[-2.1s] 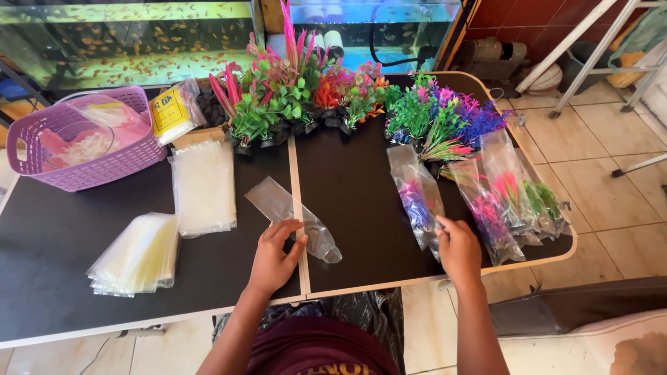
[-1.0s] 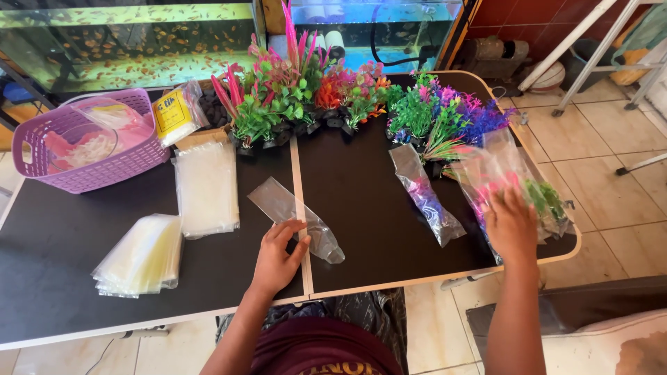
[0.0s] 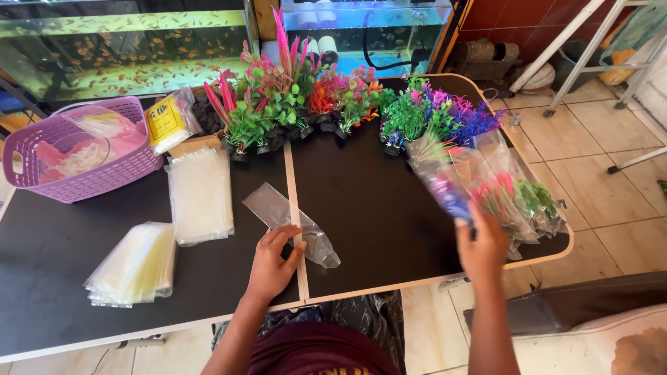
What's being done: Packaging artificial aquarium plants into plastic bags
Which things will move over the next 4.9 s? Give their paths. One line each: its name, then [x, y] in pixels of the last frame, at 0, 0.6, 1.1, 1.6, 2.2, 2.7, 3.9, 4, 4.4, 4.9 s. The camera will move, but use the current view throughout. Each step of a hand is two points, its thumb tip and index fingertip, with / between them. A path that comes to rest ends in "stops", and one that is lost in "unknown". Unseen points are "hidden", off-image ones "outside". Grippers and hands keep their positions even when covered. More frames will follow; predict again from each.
bagged blue and purple plant: [443, 187] [500, 186] [503, 193] stops
small pink and green artificial plant: hidden hidden hidden [443, 174] [387, 154] [354, 173] [321, 206] [322, 206] [313, 205] [320, 199]
left hand: [304, 243]/[300, 239] [303, 244]/[302, 232] [304, 243]/[302, 232] [304, 244]/[302, 233] [312, 250]/[305, 232] [314, 251]/[305, 231] [315, 215]/[313, 202] [317, 217]/[313, 202] [312, 209]/[311, 201] [308, 211]/[301, 195]
right hand: [462, 221]/[470, 203] [488, 207]/[515, 186] [434, 189]/[449, 172] [407, 191]/[420, 188] [381, 177]/[381, 170] [361, 190]/[368, 187] [318, 214]/[333, 182] [318, 213]/[329, 188] [329, 209]/[327, 202] [313, 226]/[325, 205]

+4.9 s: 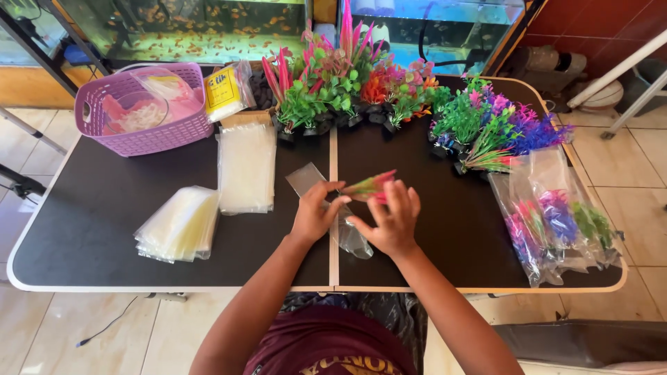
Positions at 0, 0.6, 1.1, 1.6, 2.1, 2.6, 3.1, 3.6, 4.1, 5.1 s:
narrow clear plastic bag: [332, 210] [332, 210] [332, 210] [332, 210] [325, 207] [318, 182] [318, 181] [317, 179] [317, 179] [330, 176]
small pink and green artificial plant: [363, 189] [356, 204] [353, 204] [345, 204] [369, 191] [375, 203] [368, 212] [363, 208] [363, 208] [361, 203]
left hand: [348, 199]/[344, 182] [349, 200]/[346, 188] [345, 193]/[343, 187] [339, 187]/[335, 180] [367, 249]/[352, 236] [340, 214]/[338, 214] [337, 208]/[338, 205] [339, 209]/[341, 207] [337, 206]/[339, 207] [349, 216]/[345, 216]
right hand: [351, 215]/[370, 195] [366, 202]/[365, 200] [352, 215]/[357, 193] [355, 215]/[350, 198] [375, 198]/[373, 184] [377, 208]/[375, 198] [370, 215]/[368, 208] [367, 216]/[370, 205] [363, 214]/[371, 204] [368, 216]/[365, 203]

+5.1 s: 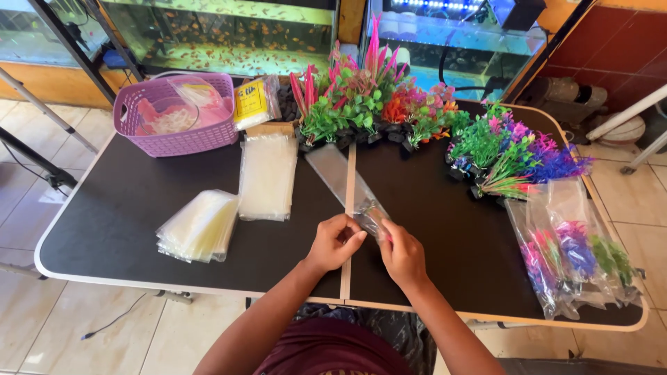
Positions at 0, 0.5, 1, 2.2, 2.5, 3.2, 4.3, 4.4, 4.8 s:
narrow clear plastic bag: [349, 191] [329, 197] [327, 194] [328, 191] [328, 193] [333, 191] [331, 191] [333, 191] [338, 193]
small pink and green artificial plant: [376, 220] [360, 230] [357, 231] [354, 232] [355, 233] [364, 215] stops
left hand: [365, 231]/[361, 231] [354, 206]/[362, 204] [354, 199]/[359, 205] [345, 190]/[346, 209] [345, 190]/[351, 202] [336, 188]/[349, 192] [324, 183]/[340, 181] [327, 184]/[344, 180] [327, 184]/[351, 184]
right hand: [382, 233]/[381, 220] [366, 242]/[366, 228] [363, 241]/[360, 219] [361, 236]/[358, 230] [352, 242]/[356, 228] [376, 232]/[371, 217] [374, 234]/[368, 219] [375, 233]/[366, 219] [377, 232]/[374, 233]

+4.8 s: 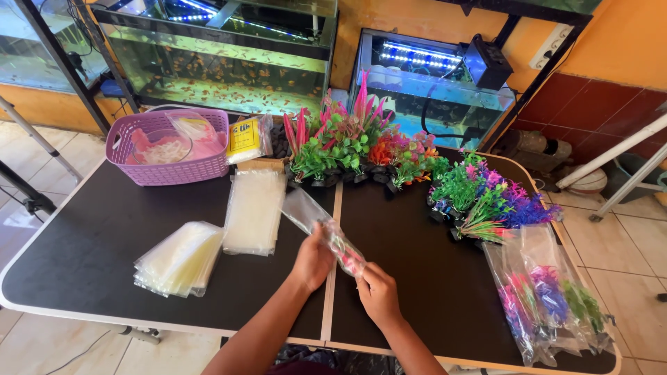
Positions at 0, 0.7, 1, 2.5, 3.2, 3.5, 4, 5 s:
narrow clear plastic bag: [324, 231] [325, 233] [330, 232] [333, 245] [330, 246] [334, 251] [338, 250] [347, 248]
left hand: [314, 222]/[337, 224] [321, 225]/[328, 222] [320, 226]/[341, 224] [323, 228]/[330, 223] [329, 231]/[328, 218] [332, 233]/[339, 232] [338, 237]/[344, 234] [354, 256]/[351, 240]
right hand: [361, 272]/[358, 273] [356, 271]/[357, 267] [358, 272]/[355, 261] [347, 280]/[348, 264] [343, 279]/[346, 268] [339, 281]/[340, 272] [348, 276]/[347, 268] [343, 275]/[351, 271]

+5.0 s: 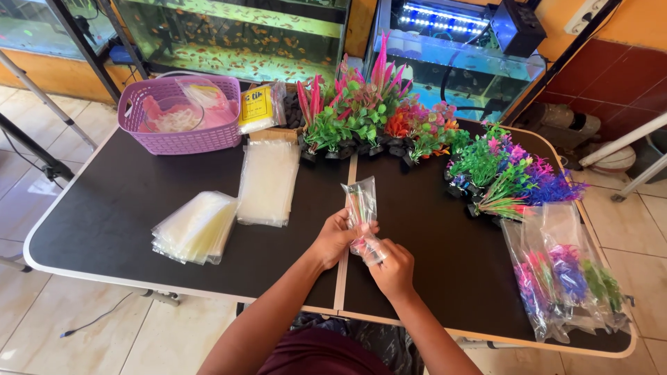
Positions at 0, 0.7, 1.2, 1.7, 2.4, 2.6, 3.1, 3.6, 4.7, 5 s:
narrow clear plastic bag: [363, 219] [342, 216] [365, 216] [363, 217] [363, 232] [366, 233] [363, 225] [358, 215] [380, 207] [407, 214]
small pink and green artificial plant: [361, 214] [333, 207] [349, 210] [348, 211] [357, 229] [356, 229] [352, 233] [366, 227] [387, 225] [410, 231]
left hand: [370, 227]/[366, 211] [333, 192]/[334, 193] [335, 194]/[327, 190] [332, 200]/[307, 189] [364, 231]/[363, 218] [361, 232]/[356, 215] [357, 235]/[347, 232] [372, 227]/[361, 220] [348, 245]/[340, 209] [348, 247]/[345, 216]
right hand: [358, 246]/[366, 242] [375, 249]/[371, 255] [409, 236]/[411, 226] [422, 236]/[437, 223] [383, 240]/[391, 223] [404, 238]/[413, 226] [407, 234]/[415, 224] [367, 252]/[385, 223] [386, 247]/[401, 220] [406, 256]/[420, 232]

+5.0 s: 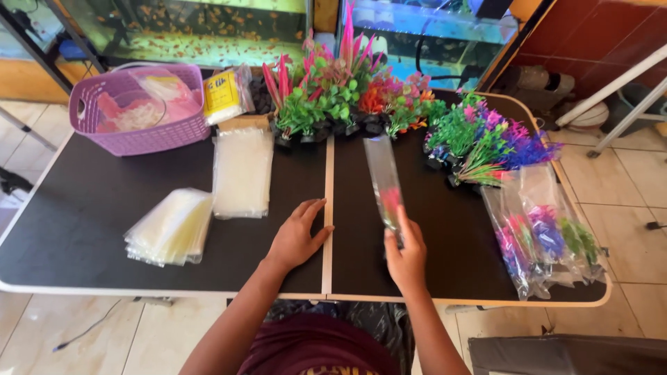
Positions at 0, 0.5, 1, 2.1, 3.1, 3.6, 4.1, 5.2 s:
narrow clear plastic bag: [387, 190] [564, 196] [570, 217] stops
small pink and green artificial plant: [392, 206] [569, 208] [573, 226] stops
small clear plastic bag: hidden hidden hidden hidden [176, 223] [184, 221] [188, 214] [337, 220]
left hand: [331, 229]/[325, 199] [332, 227]/[327, 201] [332, 230]/[328, 205] [332, 232]/[330, 210] [312, 223]/[310, 210] [206, 207]/[192, 194] [205, 196]/[207, 194] [345, 217]/[342, 210]
right hand: [390, 231]/[401, 207] [560, 241]/[569, 208] [575, 240]/[566, 225] [360, 220]/[358, 202] [353, 226]/[352, 209] [353, 226]/[353, 209] [353, 226]/[353, 209] [348, 229]/[355, 206]

